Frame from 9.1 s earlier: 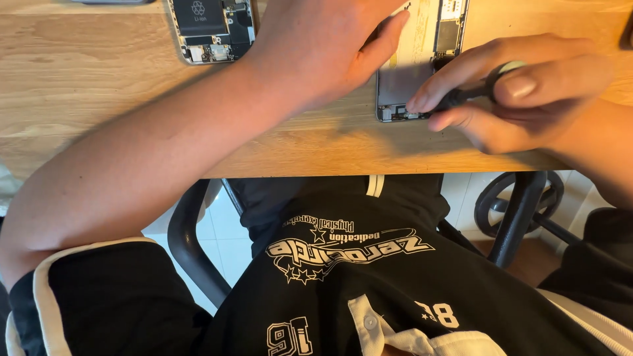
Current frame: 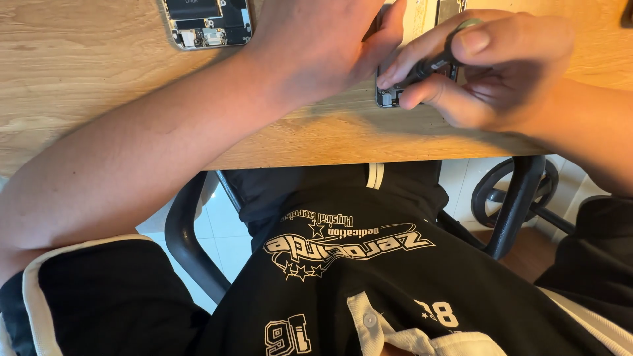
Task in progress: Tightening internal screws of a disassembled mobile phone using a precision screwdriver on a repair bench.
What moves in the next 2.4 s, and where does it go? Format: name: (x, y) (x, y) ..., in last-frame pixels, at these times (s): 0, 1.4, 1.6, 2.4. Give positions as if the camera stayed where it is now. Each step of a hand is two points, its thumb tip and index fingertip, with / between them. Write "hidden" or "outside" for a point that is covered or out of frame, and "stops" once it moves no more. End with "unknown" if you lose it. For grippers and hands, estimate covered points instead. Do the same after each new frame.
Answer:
black precision screwdriver: (432, 64) (430, 102) (431, 105) (445, 123)
right hand: (407, 110)/(459, 43) (429, 133)/(420, 122) (394, 125)/(434, 122) (427, 143)/(427, 149)

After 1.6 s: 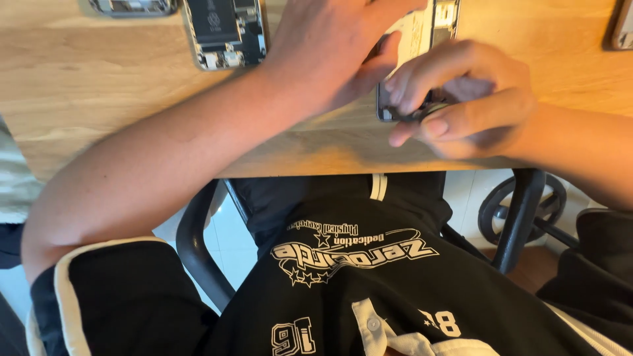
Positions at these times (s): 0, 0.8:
black precision screwdriver: (423, 114) (436, 129)
right hand: (392, 132)/(426, 128) (422, 147)/(420, 151)

